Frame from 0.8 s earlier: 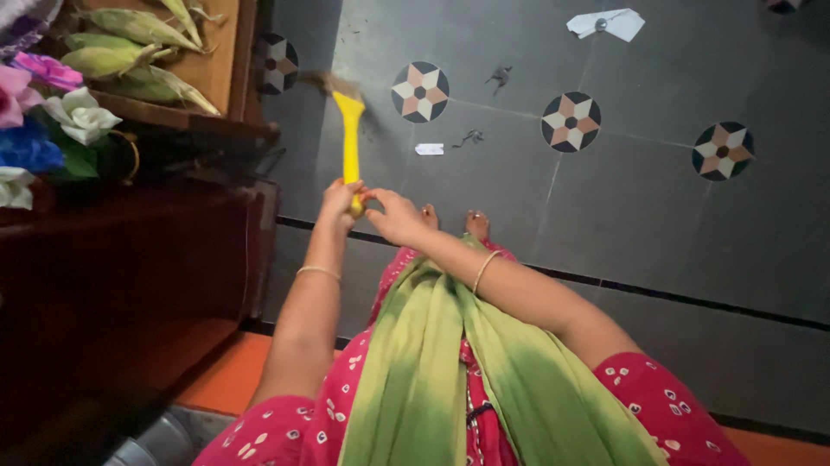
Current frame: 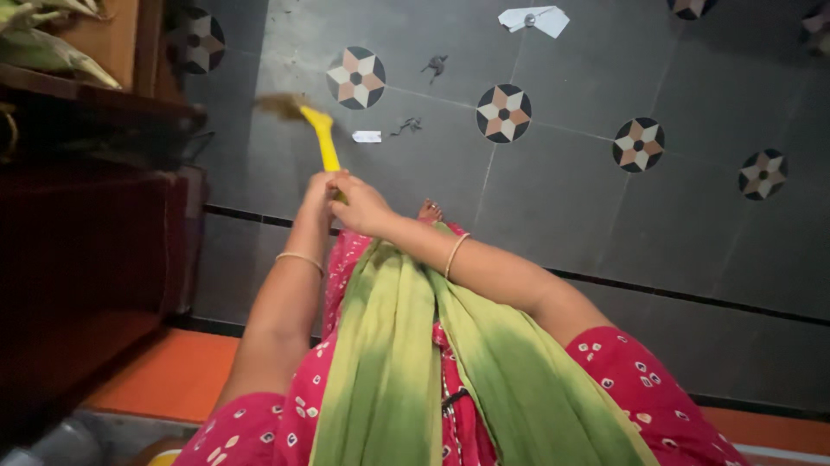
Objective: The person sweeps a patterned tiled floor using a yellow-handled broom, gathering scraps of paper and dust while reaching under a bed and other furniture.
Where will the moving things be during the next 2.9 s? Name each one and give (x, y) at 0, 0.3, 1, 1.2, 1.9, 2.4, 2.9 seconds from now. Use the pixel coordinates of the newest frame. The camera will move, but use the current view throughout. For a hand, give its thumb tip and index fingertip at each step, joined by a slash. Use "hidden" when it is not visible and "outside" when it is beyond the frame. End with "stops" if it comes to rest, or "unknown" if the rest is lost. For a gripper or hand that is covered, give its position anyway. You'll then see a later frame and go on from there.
yellow-handled broom: (323, 135) (309, 125) (376, 137) (361, 104) (243, 99) (255, 4) (294, 64)
left hand: (343, 173)/(344, 175) (330, 191)/(330, 189) (389, 160)/(399, 162) (369, 144)/(371, 145) (263, 125)/(261, 129) (251, 82)/(251, 83) (317, 118)/(318, 122)
right hand: (333, 203)/(328, 184) (343, 214)/(338, 194) (383, 173)/(382, 158) (374, 168)/(372, 149) (278, 149)/(279, 129) (276, 122)/(280, 104) (292, 114)/(297, 97)

